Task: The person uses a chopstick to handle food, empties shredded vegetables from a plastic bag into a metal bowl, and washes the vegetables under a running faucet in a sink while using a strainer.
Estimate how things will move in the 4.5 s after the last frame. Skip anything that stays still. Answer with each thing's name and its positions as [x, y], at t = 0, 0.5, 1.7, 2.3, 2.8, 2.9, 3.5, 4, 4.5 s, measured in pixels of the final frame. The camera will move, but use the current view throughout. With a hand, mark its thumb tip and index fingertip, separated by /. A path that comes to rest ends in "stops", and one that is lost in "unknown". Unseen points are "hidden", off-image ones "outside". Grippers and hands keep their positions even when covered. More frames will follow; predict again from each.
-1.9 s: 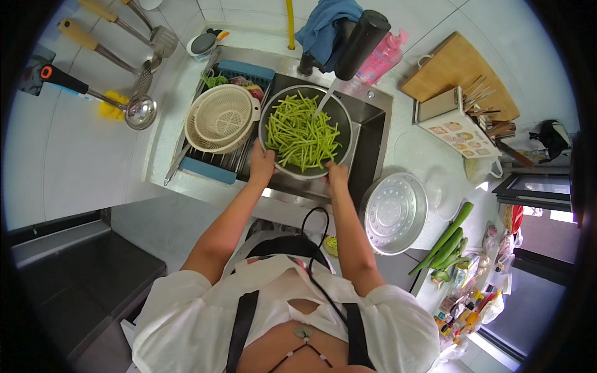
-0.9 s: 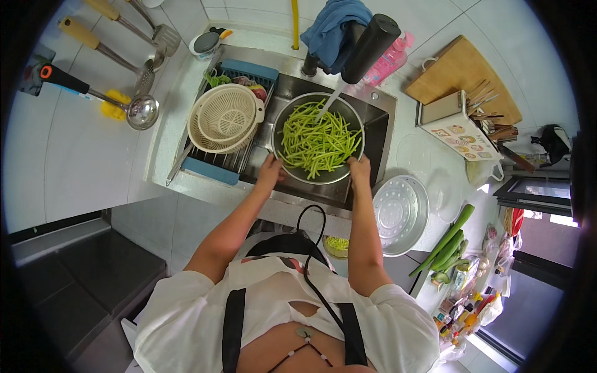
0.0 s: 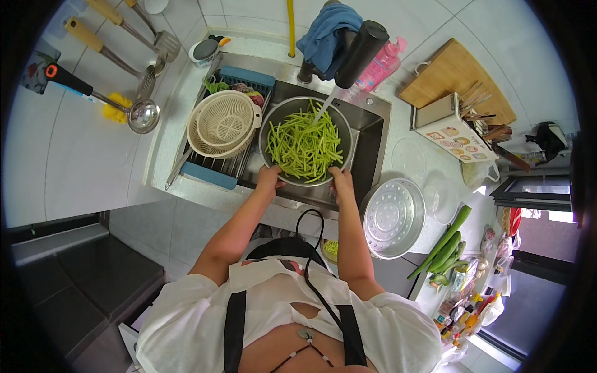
metal bowl: [306, 141] [311, 142] [309, 136] [309, 142] [308, 139] [301, 138] [318, 142] [312, 132] [316, 136]
left hand: [280, 166]/[281, 163] [275, 150]/[276, 147] [271, 154]/[273, 149] [272, 153]/[272, 151] [275, 153]/[275, 149] [274, 153]/[274, 149] [272, 138]/[277, 143] [279, 142]/[279, 133] [283, 150]/[280, 141]
right hand: [332, 166]/[334, 164] [344, 162]/[343, 161] [343, 159]/[344, 152] [339, 161]/[339, 161] [326, 169]/[331, 166] [312, 167]/[321, 163] [336, 174]/[340, 173] [342, 157]/[342, 151] [347, 150]/[347, 144]

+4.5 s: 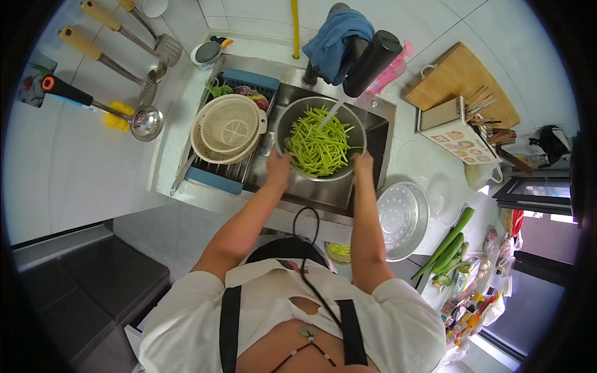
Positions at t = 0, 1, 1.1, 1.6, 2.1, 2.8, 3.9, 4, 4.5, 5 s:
metal bowl: [321, 139] [324, 149] [317, 143] [308, 145] stops
green vegetable strips: [319, 143] [318, 150] [315, 148] [306, 146] stops
left hand: [288, 154]/[285, 145] [281, 153]/[280, 137] [276, 151]/[277, 138] [275, 162]/[275, 158] [278, 156]/[273, 149] [293, 133]/[288, 137] [287, 134]/[287, 139] [292, 135]/[291, 135] [290, 145]/[290, 132] [278, 158]/[272, 142]
right hand: [352, 153]/[352, 147] [348, 168]/[349, 158] [344, 163]/[344, 154] [343, 151]/[342, 143] [336, 157]/[338, 150] [318, 138]/[323, 135] [321, 140]/[321, 138] [320, 141]/[319, 137] [334, 150]/[333, 141] [339, 159]/[349, 157]

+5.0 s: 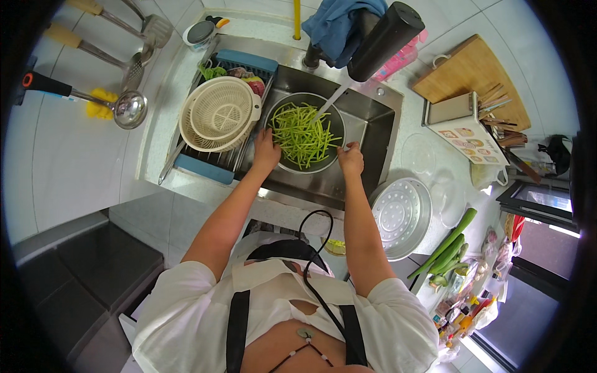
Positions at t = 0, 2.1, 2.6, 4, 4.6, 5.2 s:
left hand: [274, 145]/[268, 127] [295, 136]/[287, 117] [288, 143]/[290, 116] [291, 143]/[302, 129] [252, 166]/[258, 153] [218, 153]/[217, 137]
right hand: [340, 148]/[350, 146] [311, 136]/[322, 117] [316, 144]/[320, 121] [331, 153]/[329, 144] [350, 176]/[348, 166] [316, 174]/[315, 163]

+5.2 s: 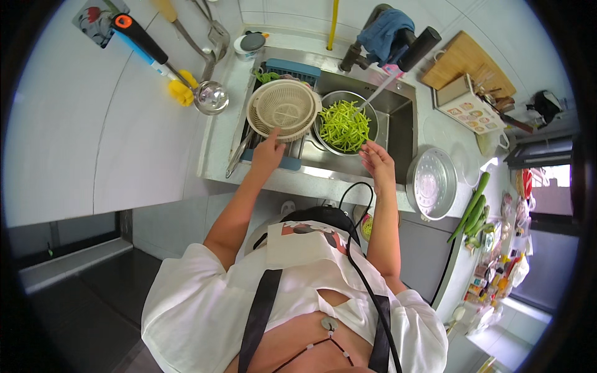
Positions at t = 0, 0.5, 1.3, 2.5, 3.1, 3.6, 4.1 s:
nested beige plastic strainers: [283, 110] [300, 114] [388, 149] [429, 179] [436, 178] [463, 188] [490, 210]
perforated metal steamer tray: [434, 183] [434, 183] [434, 183] [425, 179] [430, 177] [457, 187] [485, 210]
left hand: [281, 146]/[279, 132] [282, 152]/[279, 145] [353, 171]/[354, 163] [405, 189]/[406, 177] [404, 181]/[399, 172] [438, 181]/[437, 175] [479, 204]/[477, 195]
right hand: [371, 149]/[368, 143] [369, 160]/[366, 153] [422, 197]/[420, 190] [441, 205]/[444, 202] [441, 211]/[448, 199] [458, 225]/[464, 216] [480, 241]/[485, 239]

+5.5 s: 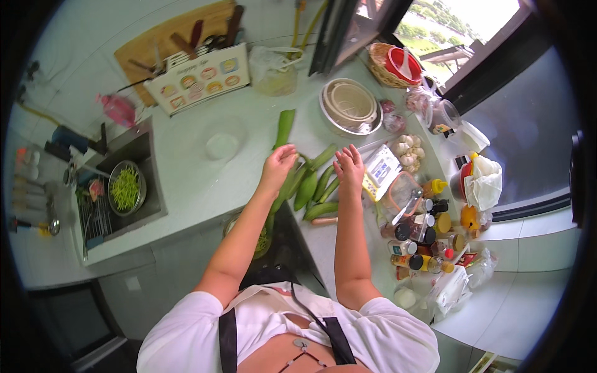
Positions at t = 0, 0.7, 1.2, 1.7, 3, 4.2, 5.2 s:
left hand: [293, 156]/[293, 147] [115, 246]/[115, 239] [113, 245]/[113, 239] [119, 227]/[120, 222] [125, 184]/[127, 184] [123, 187]/[127, 184] [129, 186]/[132, 184]
right hand: [343, 154]/[350, 146] [149, 227]/[149, 219] [144, 212]/[143, 206] [155, 195]/[155, 190] [137, 177]/[145, 173] [133, 180]/[138, 171] [134, 179]/[145, 174]

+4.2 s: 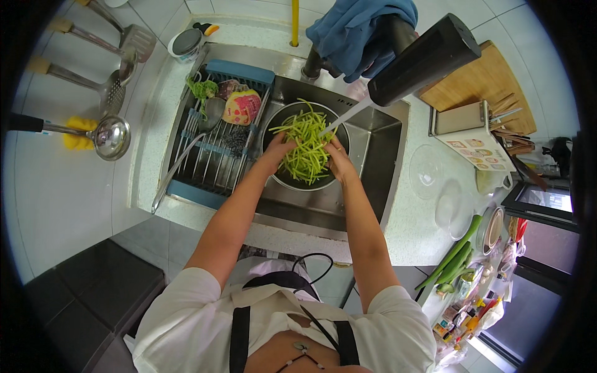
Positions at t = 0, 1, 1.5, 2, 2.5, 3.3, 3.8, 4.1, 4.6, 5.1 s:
left hand: [300, 141]/[293, 129] [300, 139]/[292, 130] [294, 141]/[280, 124] [288, 145]/[272, 129] [291, 167]/[287, 131] [291, 160]/[291, 133] [284, 149]/[284, 129] [298, 151]/[299, 127] [293, 172]/[293, 136] [283, 162]/[291, 135]
right hand: [323, 143]/[325, 130] [320, 139]/[324, 136] [323, 149]/[336, 132] [310, 151]/[309, 130] [306, 164]/[312, 137] [311, 166]/[316, 136] [317, 137]/[312, 123] [323, 144]/[323, 128] [316, 176]/[326, 144] [320, 175]/[333, 144]

